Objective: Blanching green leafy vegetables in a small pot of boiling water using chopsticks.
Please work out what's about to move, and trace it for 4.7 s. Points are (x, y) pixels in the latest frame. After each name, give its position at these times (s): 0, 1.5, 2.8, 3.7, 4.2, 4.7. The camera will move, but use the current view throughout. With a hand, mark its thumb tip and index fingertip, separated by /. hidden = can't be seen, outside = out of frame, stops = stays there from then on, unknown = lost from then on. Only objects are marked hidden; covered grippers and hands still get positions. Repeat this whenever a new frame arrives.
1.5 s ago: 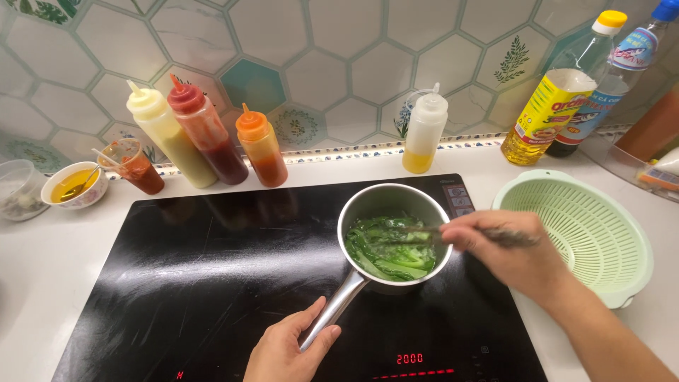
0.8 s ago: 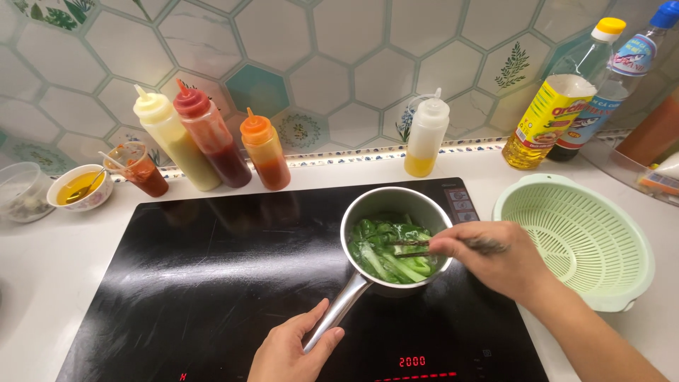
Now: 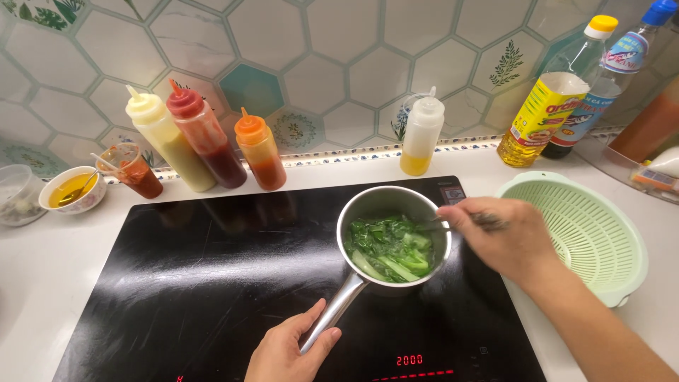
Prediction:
pair of dark chopsticks: (458, 223) (431, 240) (442, 244) (476, 223) (482, 226) (481, 232)
left hand: (339, 332)/(322, 301) (338, 331)/(322, 301) (337, 333)/(320, 301) (338, 332)/(322, 301) (406, 374)/(390, 368) outside/(397, 379)
right hand: (447, 214)/(448, 212) (420, 238)/(416, 233) (445, 223)/(434, 231) (470, 199)/(464, 210) (482, 193)/(473, 217) (482, 201)/(473, 222)

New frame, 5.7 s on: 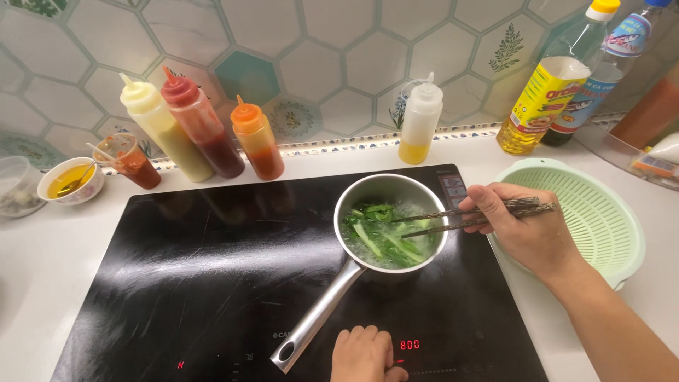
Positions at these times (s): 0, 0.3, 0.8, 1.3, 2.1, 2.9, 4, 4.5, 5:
pair of dark chopsticks: (475, 216) (471, 212) (438, 228) (437, 235) (429, 228) (446, 215) (451, 222) (449, 208) (469, 211)
left hand: (399, 381)/(382, 366) (407, 374)/(375, 369) (327, 331)/(310, 303) (326, 324)/(310, 296) (323, 324)/(308, 294) (327, 325)/(311, 297) stops
right hand: (475, 192)/(464, 205) (473, 192)/(463, 199) (433, 227)/(428, 223) (428, 228)/(423, 227) (425, 223)/(420, 217) (445, 204)/(436, 206) (451, 198)/(446, 204) (443, 199)/(439, 200) (463, 182)/(459, 201)

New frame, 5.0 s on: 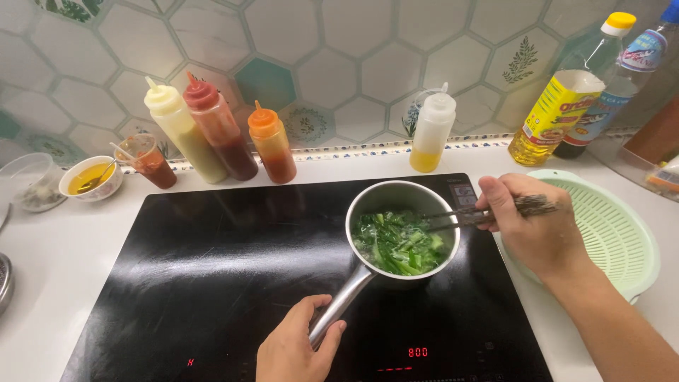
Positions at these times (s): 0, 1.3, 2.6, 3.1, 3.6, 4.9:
pair of dark chopsticks: (486, 214) (444, 246) (439, 239) (438, 250) (440, 243) (462, 226)
right hand: (481, 186)/(475, 205) (439, 235)/(436, 234) (448, 226)/(440, 230) (442, 237)/(437, 238) (438, 233)/(435, 233) (459, 218)/(454, 219)

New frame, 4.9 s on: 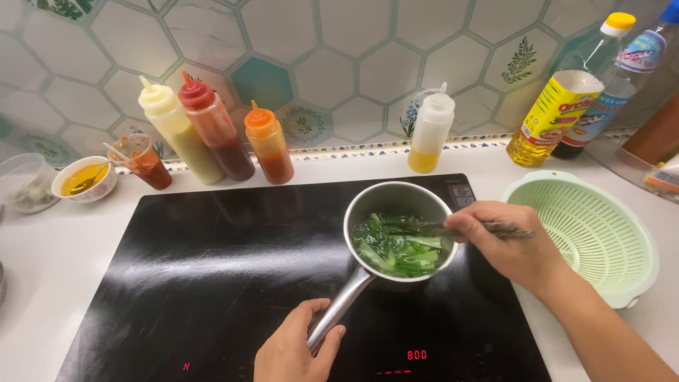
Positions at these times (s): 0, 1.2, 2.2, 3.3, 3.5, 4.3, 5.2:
pair of dark chopsticks: (460, 228) (465, 233) (455, 245) (483, 218) (481, 219) (456, 235) (485, 253)
right hand: (457, 219)/(452, 220) (451, 226)/(460, 227) (450, 230)/(448, 237) (480, 200)/(473, 205) (481, 204)/(475, 206) (453, 231)/(451, 227) (488, 248)/(484, 245)

